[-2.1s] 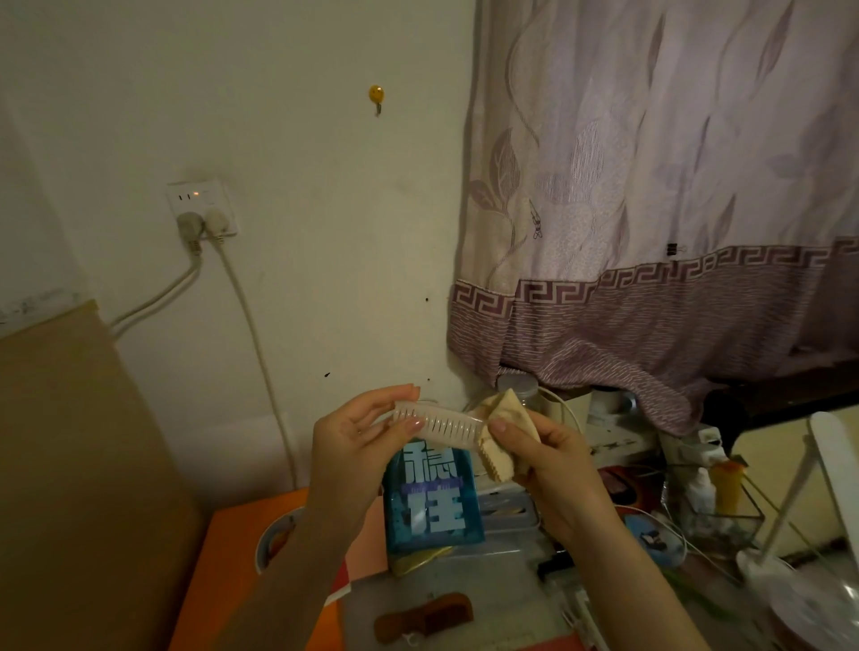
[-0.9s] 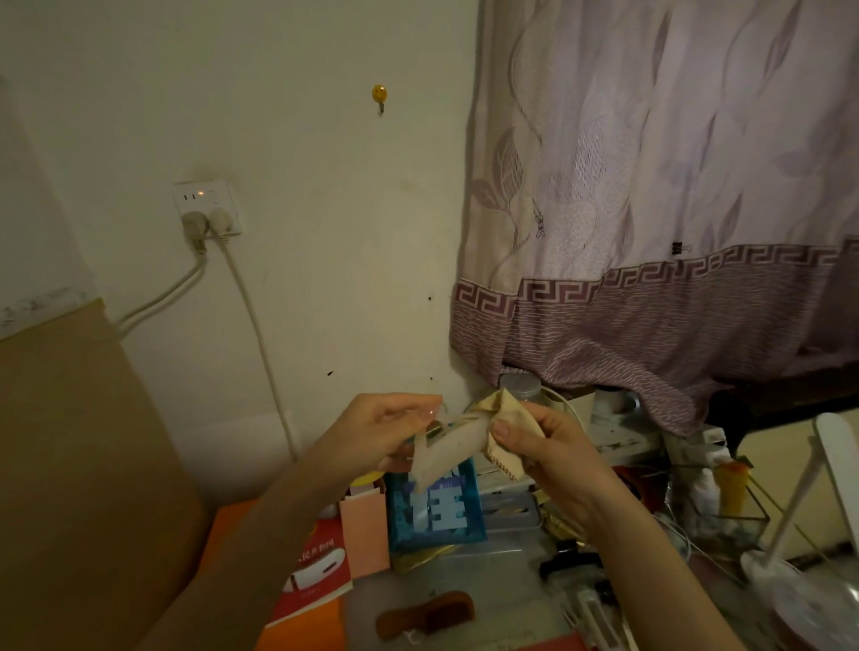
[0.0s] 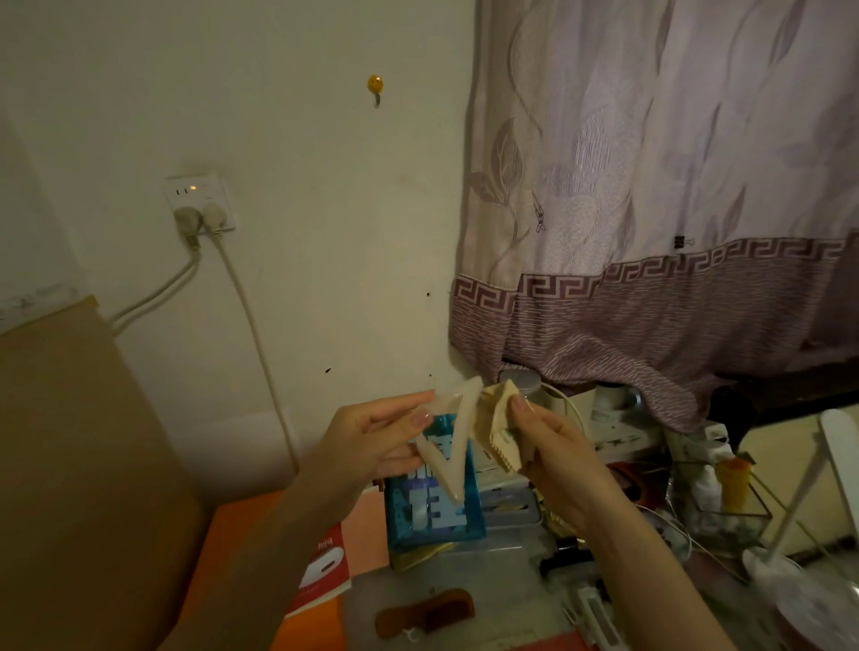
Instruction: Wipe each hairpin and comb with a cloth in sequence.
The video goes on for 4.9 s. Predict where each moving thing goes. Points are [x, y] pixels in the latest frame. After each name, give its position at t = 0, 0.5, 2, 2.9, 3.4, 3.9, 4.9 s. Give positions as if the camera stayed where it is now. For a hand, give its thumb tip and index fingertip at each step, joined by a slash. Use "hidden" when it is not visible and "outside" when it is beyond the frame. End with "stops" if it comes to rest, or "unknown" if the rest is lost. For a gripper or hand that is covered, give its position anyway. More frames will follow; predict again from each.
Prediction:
pale yellow cleaning cloth: [501, 424] [471, 430] [520, 599] [664, 602] [661, 628] [665, 638] [492, 631]
translucent triangular hair claw: [450, 435] [449, 422] [491, 536] [602, 610] [595, 643] outside hidden
left hand: [426, 417]/[436, 394] [432, 427]/[430, 389] [482, 540]/[479, 506] [584, 626]/[574, 612] outside outside [425, 633]/[413, 596]
right hand: [507, 399]/[477, 419] [462, 409]/[438, 421] [507, 577]/[499, 588] [653, 584]/[653, 593] [654, 611]/[651, 623] [654, 618]/[649, 622] [487, 616]/[488, 627]

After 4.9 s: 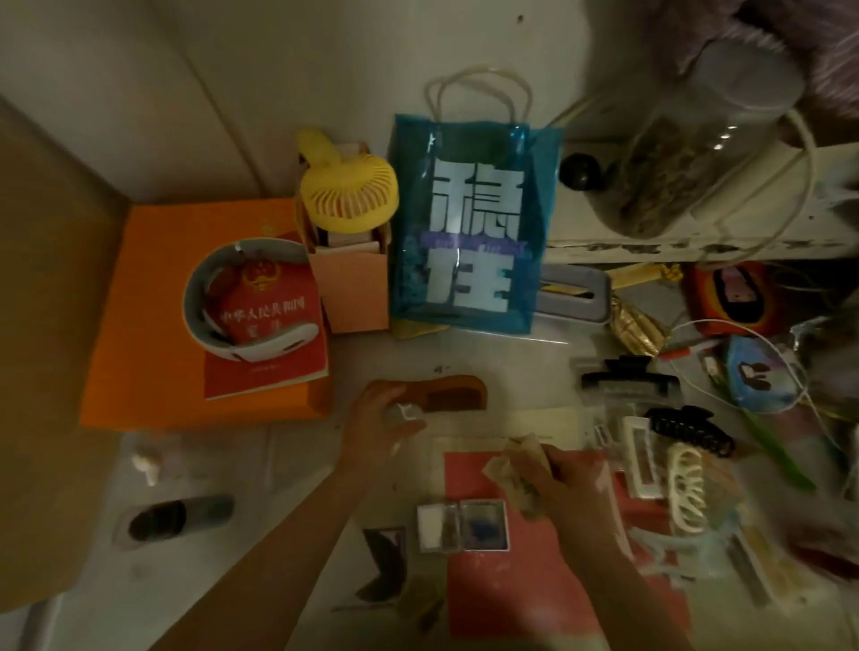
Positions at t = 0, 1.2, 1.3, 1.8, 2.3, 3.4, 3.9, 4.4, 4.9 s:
pale yellow cleaning cloth: [517, 477] [496, 477] [497, 476] [521, 441] [599, 275] hidden hidden hidden hidden
brown wooden comb: [429, 393] [427, 393] [425, 392] [448, 361] [541, 203] hidden hidden hidden hidden
left hand: [425, 430]/[416, 390] [394, 410]/[394, 385] [393, 415]/[392, 394] [427, 420]/[417, 391] [505, 330]/[489, 269] unknown
right hand: [514, 456]/[513, 470] [492, 454]/[488, 461] [498, 454]/[491, 461] [538, 412]/[510, 416] [646, 204]/[549, 224] unknown

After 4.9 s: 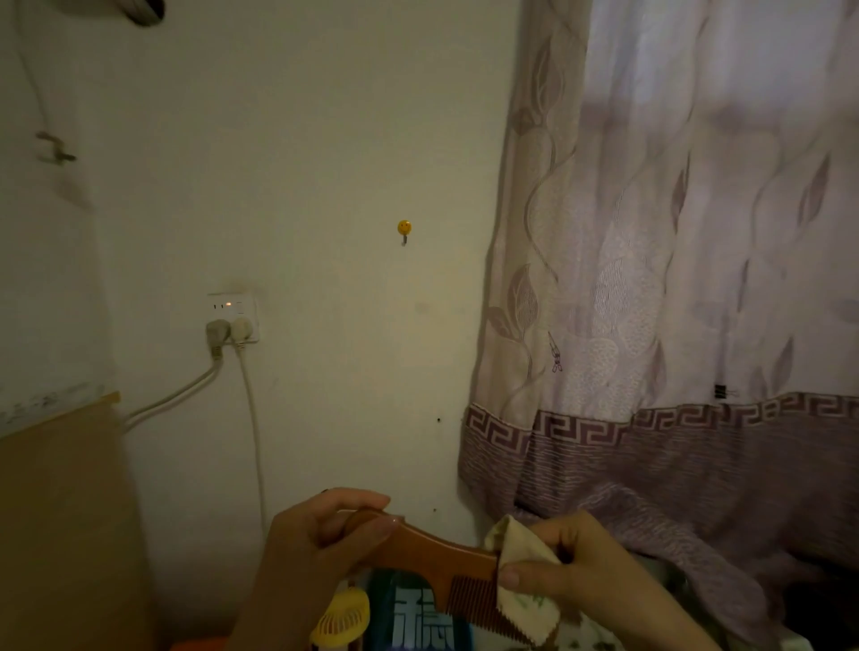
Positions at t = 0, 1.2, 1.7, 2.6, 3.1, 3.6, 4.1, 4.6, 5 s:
pale yellow cleaning cloth: [525, 577] [434, 617] [446, 620] [449, 596] [460, 569] [480, 566] [523, 535] [449, 588] [492, 568]
brown wooden comb: [450, 566] [343, 565] [402, 505] [418, 570] [439, 554] [441, 579] [449, 572] [442, 544] [424, 569]
left hand: [412, 544]/[393, 503] [320, 477]/[320, 452] [382, 504]/[373, 457] [409, 582]/[421, 557] [419, 619]/[419, 583] [408, 645]/[427, 602] [402, 638]/[409, 606] [389, 598]/[390, 566] [362, 614]/[382, 590]
right hand: [496, 579]/[505, 583] [397, 614]/[424, 630] [421, 605]/[415, 601] [428, 579]/[419, 594] [441, 547]/[433, 544] [464, 530]/[455, 528] [518, 501]/[500, 490] [443, 553]/[429, 564] [490, 529]/[482, 521]

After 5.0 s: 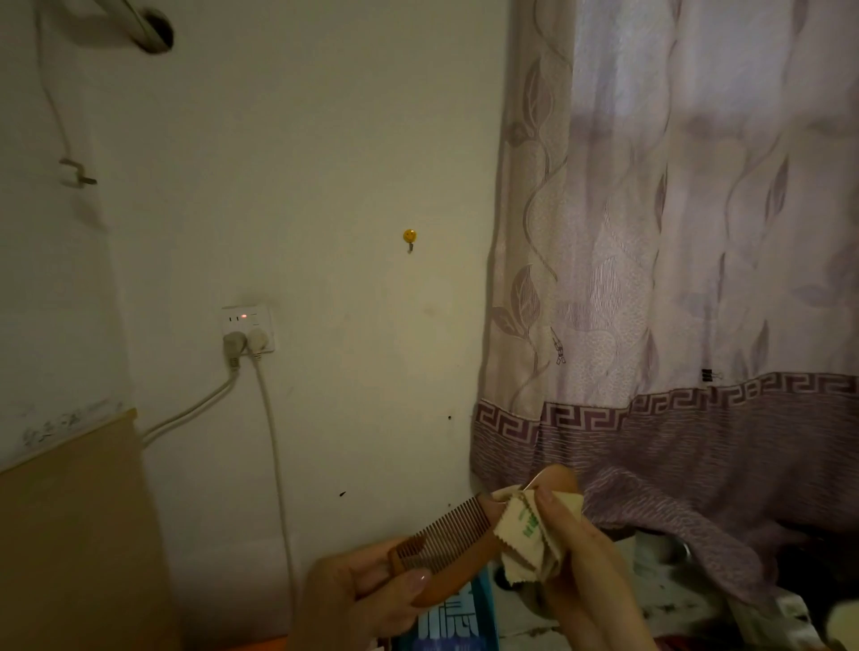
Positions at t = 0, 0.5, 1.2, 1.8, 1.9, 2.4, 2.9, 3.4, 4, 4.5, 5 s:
pale yellow cleaning cloth: [536, 533] [561, 544] [528, 591] [489, 557] [493, 542] [504, 499] [520, 500] [562, 553] outside outside outside
brown wooden comb: [481, 534] [472, 530] [454, 537] [472, 531] [480, 525] [502, 486] [501, 513] [492, 602] outside outside outside
left hand: [428, 579]/[447, 554] [386, 545]/[394, 515] [390, 480]/[402, 450] [435, 464]/[446, 435] [431, 456]/[431, 420] [516, 578]/[486, 502] [499, 593]/[477, 539] outside/[463, 647] outside outside outside
right hand: [532, 498]/[520, 494] [544, 524]/[534, 531] [491, 602]/[502, 595] [462, 547]/[463, 540] [472, 529]/[473, 530] [500, 472]/[488, 474] [514, 474]/[505, 468] [549, 521]/[548, 523] outside outside outside

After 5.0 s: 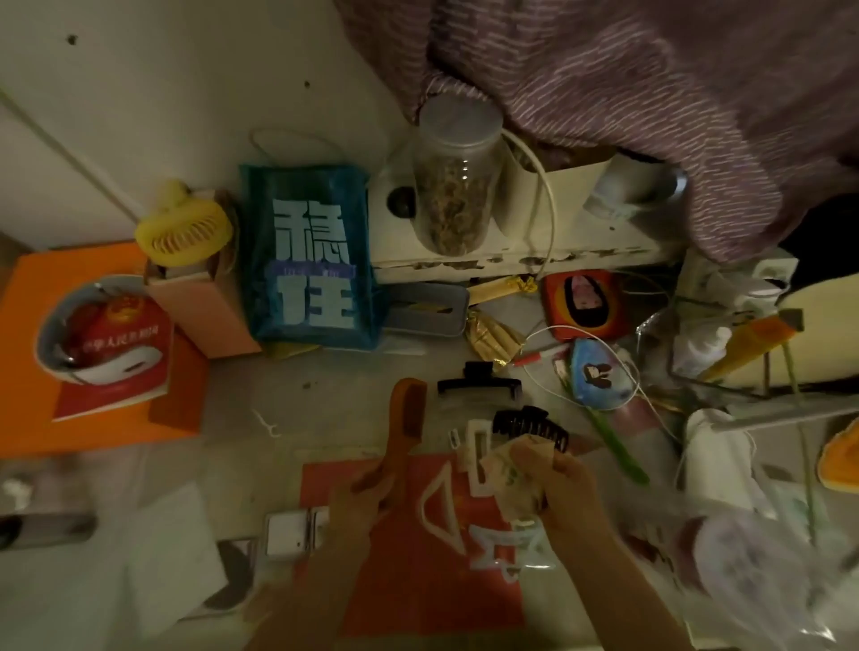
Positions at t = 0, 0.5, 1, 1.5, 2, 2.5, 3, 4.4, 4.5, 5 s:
pale yellow cleaning cloth: [517, 477] [508, 475] [514, 487] [487, 495] [393, 555] [343, 605] [348, 608] [162, 525] [111, 540] outside
silver folding compact mirror: [305, 532] [305, 532] [305, 532] [305, 532] [306, 532] [309, 532] [309, 531] [52, 479] [24, 467] outside
left hand: [393, 480]/[386, 465] [396, 468]/[388, 458] [404, 476]/[396, 458] [370, 494]/[340, 464] [286, 560]/[261, 509] [280, 568]/[274, 507] [280, 564]/[280, 510] outside outside outside
right hand: [509, 448]/[504, 455] [502, 455]/[499, 464] [509, 466]/[507, 465] [483, 472]/[480, 479] [391, 528]/[389, 526] [346, 578]/[341, 578] [348, 583]/[348, 582] [146, 474]/[169, 480] [89, 492]/[104, 493] outside

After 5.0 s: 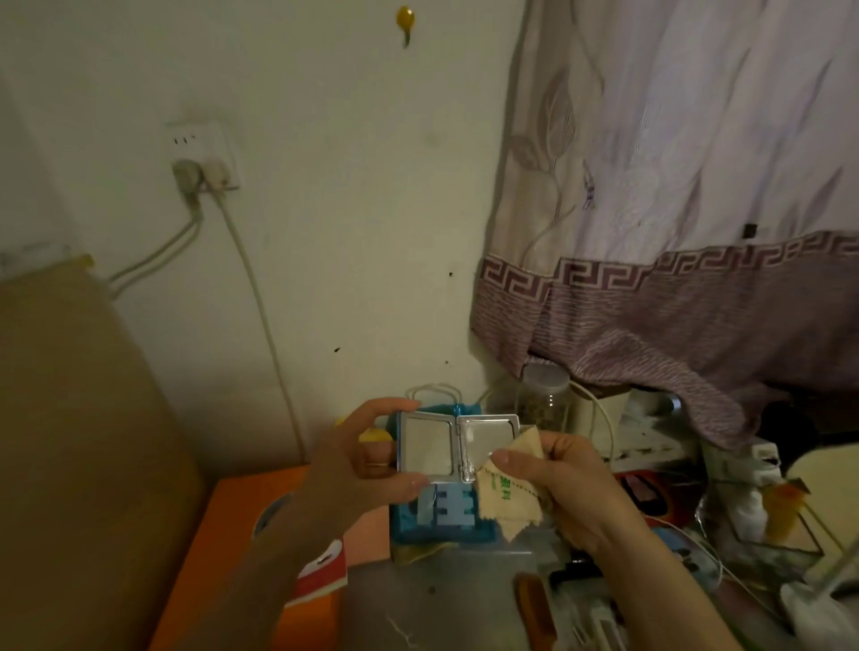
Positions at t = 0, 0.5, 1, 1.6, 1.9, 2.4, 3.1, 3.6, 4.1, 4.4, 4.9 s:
pale yellow cleaning cloth: [511, 486] [515, 429] [515, 425] [511, 443] [525, 453] [541, 449] [531, 456] [528, 456] [535, 441] [533, 421] [517, 408]
silver folding compact mirror: [458, 448] [467, 416] [467, 412] [468, 423] [476, 430] [475, 440] [475, 439] [477, 433] [460, 422] [451, 437] [448, 453]
left hand: [414, 488]/[413, 418] [425, 455]/[426, 378] [429, 460]/[426, 375] [427, 471]/[428, 393] [432, 473]/[434, 395] [433, 479]/[432, 392] [430, 481]/[427, 391] [442, 479]/[430, 387] [423, 481]/[409, 394] [418, 406]/[432, 380] [453, 395]/[463, 393]
right hand: [494, 461]/[493, 461] [508, 391]/[496, 405] [493, 397]/[492, 406] [468, 456]/[485, 436] [496, 480]/[495, 442] [502, 435]/[512, 436] [499, 447]/[504, 449] [494, 453]/[497, 444] [511, 428]/[509, 434] [503, 405]/[511, 419] [488, 392]/[495, 410]

